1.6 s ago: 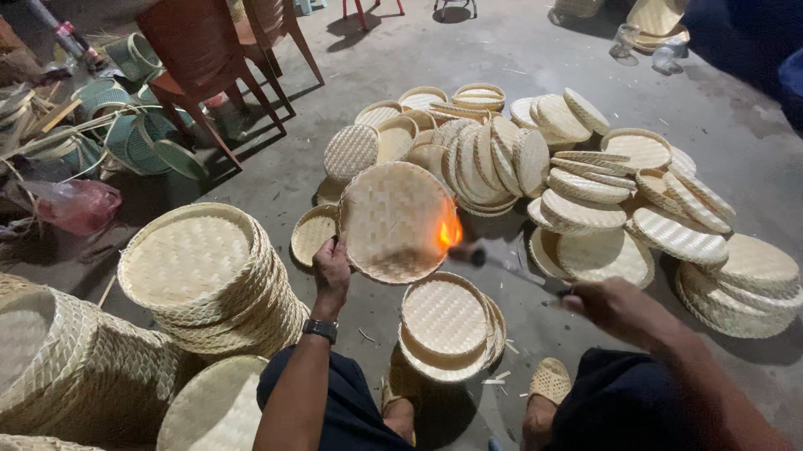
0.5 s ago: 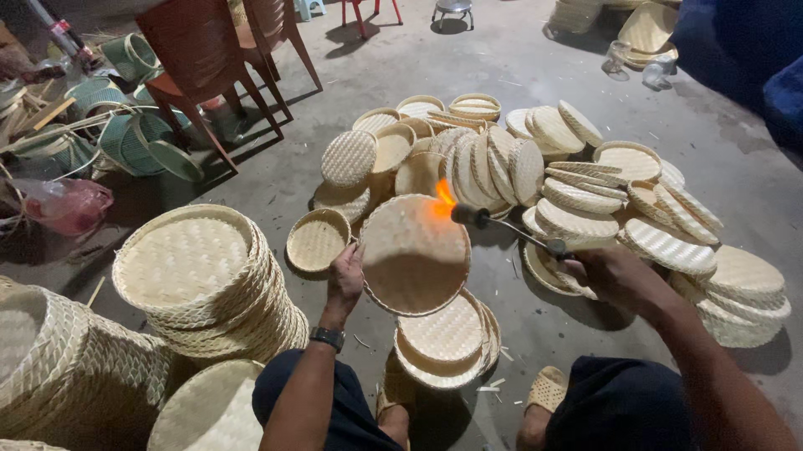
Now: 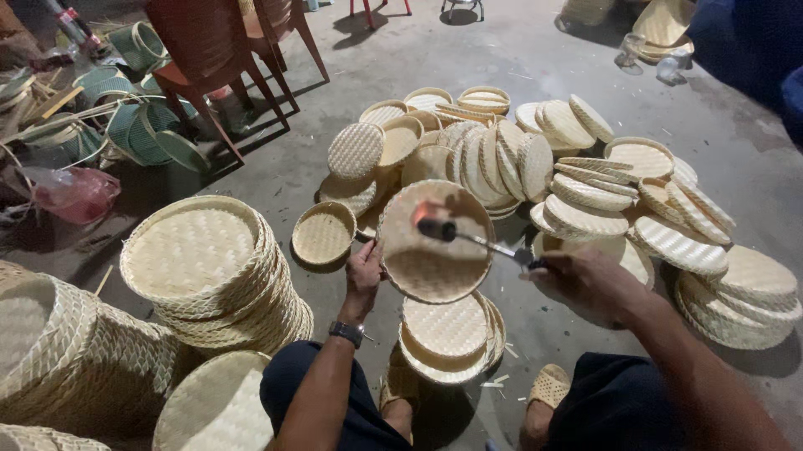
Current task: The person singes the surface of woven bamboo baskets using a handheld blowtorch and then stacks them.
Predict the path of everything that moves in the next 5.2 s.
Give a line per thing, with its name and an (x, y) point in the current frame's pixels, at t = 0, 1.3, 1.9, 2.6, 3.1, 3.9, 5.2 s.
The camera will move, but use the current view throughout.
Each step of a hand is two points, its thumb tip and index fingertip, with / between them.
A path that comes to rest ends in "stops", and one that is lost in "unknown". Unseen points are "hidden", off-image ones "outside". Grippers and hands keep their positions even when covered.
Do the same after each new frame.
handheld gas blowtorch: (498, 249) (565, 242) (518, 254) (542, 252) (502, 285) (522, 236) (540, 269)
round woven bamboo basket: (435, 242) (417, 286) (425, 256) (426, 252) (423, 237) (428, 252) (401, 215)
left hand: (379, 244)/(389, 242) (417, 260)/(412, 250) (383, 238)/(394, 233) (382, 247)/(392, 237) (379, 249)/(386, 236) (367, 247)/(378, 237) (341, 241)/(349, 228)
right hand: (539, 285)/(532, 285) (597, 282)/(596, 277) (571, 287)/(562, 278) (568, 285)/(562, 278) (547, 310)/(542, 303) (571, 267)/(562, 260) (589, 310)/(579, 303)

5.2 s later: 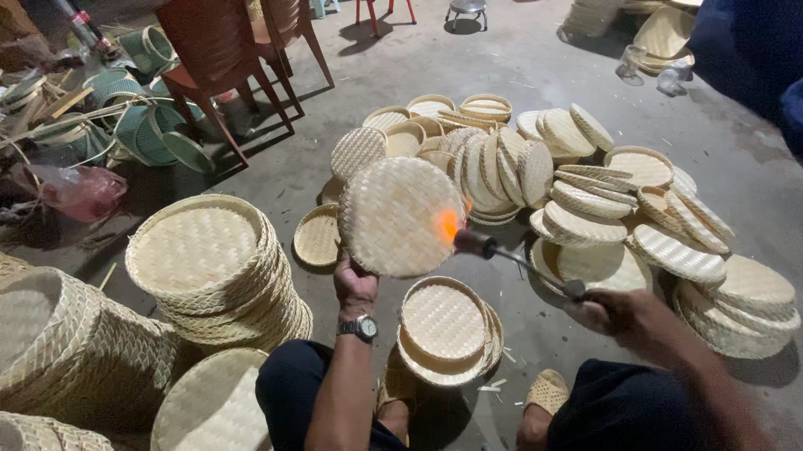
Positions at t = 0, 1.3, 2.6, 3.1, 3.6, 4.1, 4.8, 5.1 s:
handheld gas blowtorch: (537, 272) (513, 289) hidden hidden hidden (553, 246) (574, 253) (566, 253)
round woven bamboo basket: (401, 217) (439, 242) (210, 410) (210, 415) (211, 415) (220, 389) stops
left hand: (342, 242)/(350, 229) (391, 241)/(398, 230) (266, 427)/(271, 413) (276, 414)/(265, 396) outside (367, 327)/(334, 303) (428, 332)/(409, 346) (430, 334)/(421, 336)
right hand: (584, 312)/(575, 306) (563, 314)/(554, 306) unknown

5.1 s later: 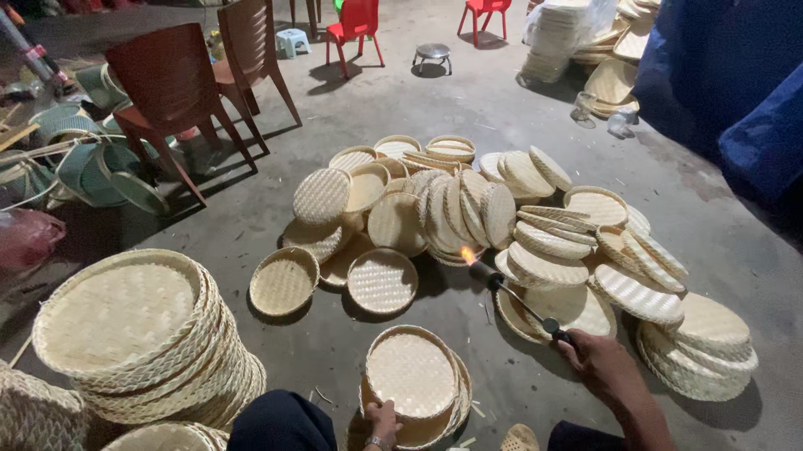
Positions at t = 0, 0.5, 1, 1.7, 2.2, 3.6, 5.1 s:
handheld gas blowtorch: (526, 306) (518, 295) (481, 336) (499, 315) (509, 307) (481, 294) (505, 290)
round woven bamboo basket: (412, 373) (382, 296) (349, 250) (358, 254) (368, 264) (409, 314) (425, 290)
left hand: (392, 392)/(383, 394) (369, 334)/(356, 335) (335, 303)/(321, 301) (323, 300)/(315, 293) (320, 299)/(318, 291) (357, 309)/(353, 299) (388, 340)/(381, 334)
right hand: (561, 345)/(565, 343) (555, 340)/(556, 333) (527, 374)/(521, 360) (538, 359)/(537, 349) (548, 348)/(545, 341) (521, 331)/(519, 327) (536, 334)/(534, 325)

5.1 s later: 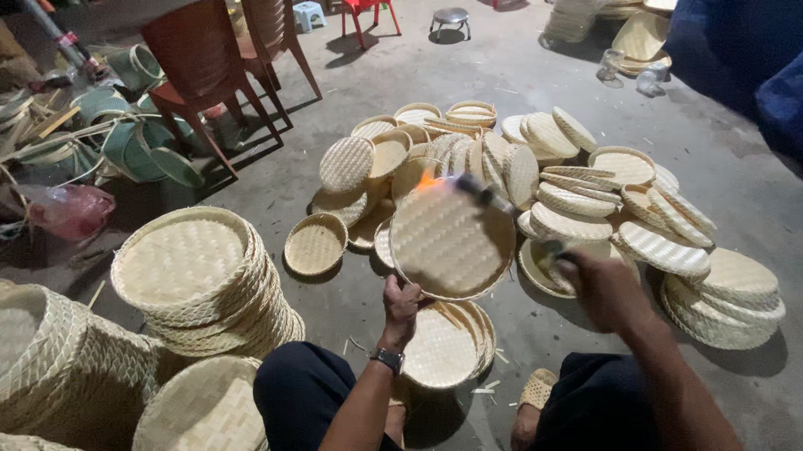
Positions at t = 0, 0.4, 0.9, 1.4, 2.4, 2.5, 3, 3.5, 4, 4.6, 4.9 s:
handheld gas blowtorch: (529, 232) (589, 196) (589, 188) (528, 215) (494, 296) (508, 276) (513, 273) (518, 269) (523, 254) (498, 264) (522, 276)
round woven bamboo basket: (452, 238) (488, 252) (525, 268) (511, 314) (386, 209) (384, 211) (390, 222) (395, 232) (406, 247) (440, 256) (433, 242)
left hand: (418, 285)/(412, 279) (465, 311)/(453, 290) (477, 316)/(480, 311) (458, 265)/(466, 261) (333, 242)/(335, 235) (332, 243)/(334, 235) (334, 240)/(337, 237) (337, 229)/(339, 233) (353, 233)/(351, 235) (386, 242)/(386, 243) (376, 239)/(379, 241)
right hand: (559, 270)/(558, 264) (585, 240)/(592, 247) (597, 248)/(596, 247) (564, 270)/(566, 261) (534, 324)/(535, 310) (539, 317)/(543, 305) (551, 304)/(552, 300) (556, 300)/(554, 292) (559, 287)/(558, 283) (539, 292)/(536, 286) (559, 307)/(554, 302)

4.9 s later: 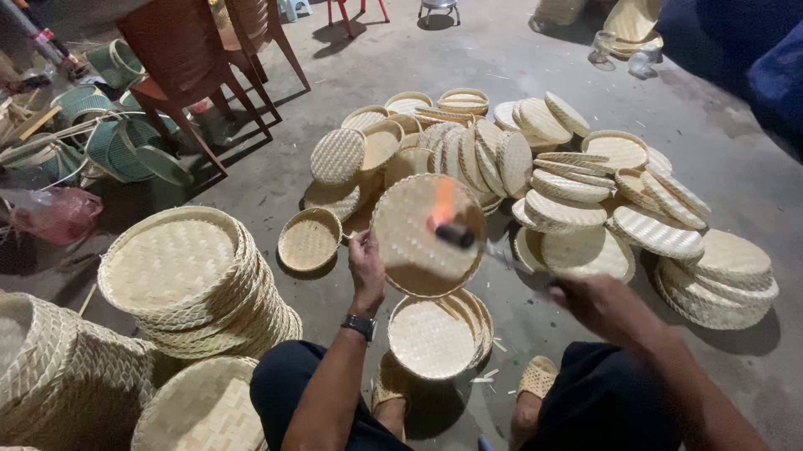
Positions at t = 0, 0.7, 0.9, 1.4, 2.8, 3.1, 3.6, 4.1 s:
handheld gas blowtorch: (517, 266) (540, 254) (551, 244) (528, 219) (504, 223) (506, 220) (509, 238) (509, 233)
round woven bamboo basket: (427, 234) (407, 254) (413, 254) (408, 303) (404, 231) (398, 226) (383, 216) (380, 213)
left hand: (369, 234)/(372, 235) (381, 236)/(380, 230) (391, 247)/(396, 239) (402, 259)/(398, 251) (347, 227)/(359, 224) (336, 227)/(345, 216) (321, 226)/(324, 214) (317, 226)/(318, 213)
right hand: (555, 296)/(549, 291) (576, 288)/(569, 278) (591, 275)/(585, 270) (563, 250)/(561, 246) (536, 258)/(531, 248) (539, 259)/(535, 249) (551, 263)/(544, 253) (545, 268)/(539, 260)

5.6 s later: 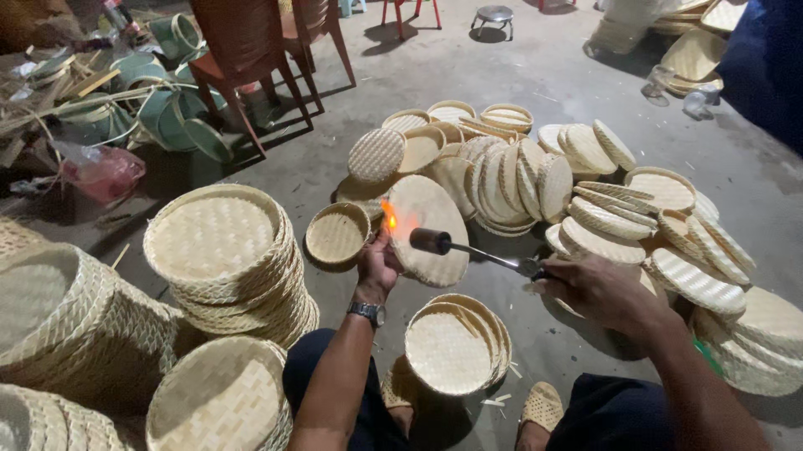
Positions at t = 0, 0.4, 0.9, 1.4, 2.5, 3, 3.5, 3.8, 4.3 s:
handheld gas blowtorch: (496, 258) (518, 278) (541, 237) (518, 272) hidden hidden (550, 250) (559, 257) (567, 270)
round woven bamboo basket: (427, 232) (407, 224) (437, 244) (432, 251) (269, 331) (219, 401) stops
left hand: (384, 220)/(390, 215) (357, 218)/(362, 215) (385, 227)/(396, 217) (387, 231)/(398, 223) (314, 383)/(315, 371) (271, 434)/(273, 418) (359, 331)/(332, 305) (443, 312)/(429, 301) (426, 351)/(404, 352)
right hand: (538, 286)/(532, 278) (561, 310)/(556, 306) (575, 266)/(566, 258) (553, 300)/(556, 298) unknown

